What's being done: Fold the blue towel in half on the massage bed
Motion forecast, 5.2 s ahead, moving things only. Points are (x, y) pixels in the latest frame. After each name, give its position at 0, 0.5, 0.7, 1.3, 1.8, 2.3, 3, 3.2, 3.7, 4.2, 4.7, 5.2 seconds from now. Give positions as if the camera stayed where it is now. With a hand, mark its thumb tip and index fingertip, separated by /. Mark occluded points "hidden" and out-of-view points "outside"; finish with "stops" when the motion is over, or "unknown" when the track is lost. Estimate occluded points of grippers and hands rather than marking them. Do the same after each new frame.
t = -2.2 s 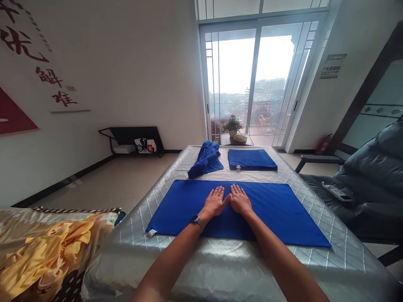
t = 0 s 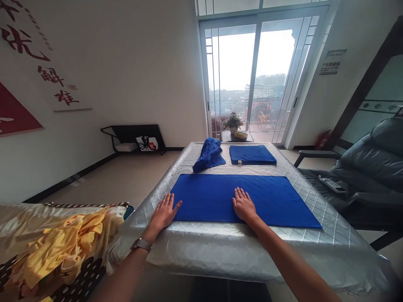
left hand: (180, 203)/(172, 195) (196, 199)/(188, 191) (240, 210)/(237, 197) (186, 205)/(178, 196) (178, 205)/(168, 198) (178, 206)/(168, 198) (178, 205)/(167, 198) (178, 205)/(170, 198) (180, 201)/(169, 195) (230, 187)/(230, 181) (221, 184)/(219, 177) (222, 183)/(219, 177)
right hand: (234, 199)/(236, 190) (234, 208)/(236, 197) (236, 210)/(236, 198) unknown

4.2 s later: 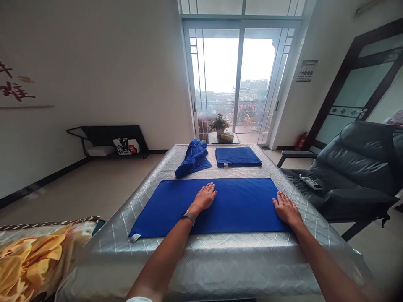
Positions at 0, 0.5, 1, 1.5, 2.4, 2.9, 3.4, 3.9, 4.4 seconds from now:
left hand: (216, 192)/(216, 185) (206, 189)/(204, 182) (207, 188)/(204, 182) (206, 188)/(203, 182) (206, 188)/(203, 182) (223, 185)/(219, 180) (174, 185)/(169, 180) (181, 181)/(172, 179) (213, 187)/(209, 181)
right hand: (275, 200)/(279, 193) (277, 201)/(280, 193) (216, 187)/(219, 180) (250, 185)/(252, 179) (218, 186)/(220, 180) stops

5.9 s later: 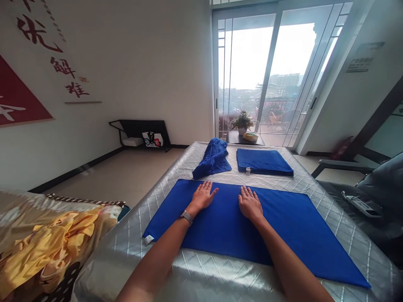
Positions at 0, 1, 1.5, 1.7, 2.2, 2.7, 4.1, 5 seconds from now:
left hand: (217, 190)/(212, 183) (238, 204)/(234, 192) (173, 203)/(165, 194) (174, 203)/(166, 194) (170, 203)/(164, 193) (246, 226)/(242, 210) (171, 216)/(164, 204) unknown
right hand: (240, 196)/(242, 188) (240, 197)/(242, 188) (240, 196)/(242, 187) (240, 196)/(242, 187) (238, 220)/(241, 206) (240, 223)/(239, 209) (323, 243)/(325, 228) (238, 215)/(240, 203)

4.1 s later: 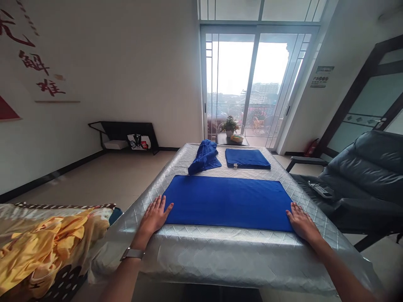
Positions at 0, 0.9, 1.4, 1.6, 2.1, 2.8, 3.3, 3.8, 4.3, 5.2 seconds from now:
right hand: (289, 214)/(291, 204) (228, 198)/(230, 190) (279, 202)/(279, 194) (279, 202)/(281, 194) (279, 202)/(280, 194) (280, 202)/(282, 195) (263, 191)/(263, 183) (233, 184)/(235, 179) (272, 185)/(278, 182) (272, 185)/(277, 182)

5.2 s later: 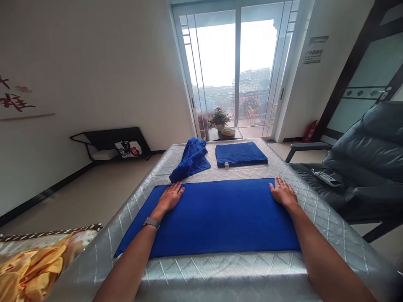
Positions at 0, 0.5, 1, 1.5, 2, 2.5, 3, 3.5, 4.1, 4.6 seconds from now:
left hand: (182, 189)/(181, 183) (163, 189)/(157, 185) (163, 190)/(158, 185) unknown
right hand: (271, 183)/(276, 178) (272, 183)/(278, 177) (268, 182)/(271, 176) (217, 192)/(220, 184) (269, 186)/(271, 179) (269, 184)/(274, 178) (270, 184)/(274, 178) (270, 184)/(274, 177) (212, 206)/(217, 194) (270, 204)/(274, 193)

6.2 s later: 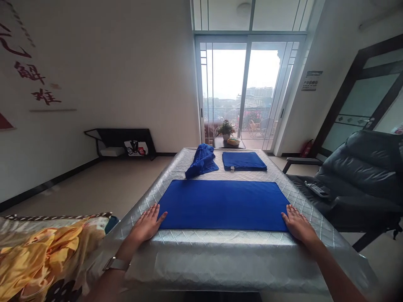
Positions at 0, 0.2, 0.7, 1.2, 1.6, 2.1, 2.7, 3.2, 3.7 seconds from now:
left hand: (164, 213)/(158, 204) (183, 205)/(177, 197) (213, 210)/(207, 200) (169, 210)/(167, 200) (169, 209)/(163, 200) (170, 209)/(164, 200) (168, 212)/(167, 201) (164, 214)/(166, 208) (277, 242)/(278, 227)
right hand: (283, 214)/(287, 206) (265, 208)/(268, 199) (242, 209)/(245, 199) (284, 210)/(288, 202) (285, 210)/(288, 201) (228, 198)/(231, 190) (260, 188)/(263, 183) (273, 184)/(274, 182) (277, 183)/(273, 182)

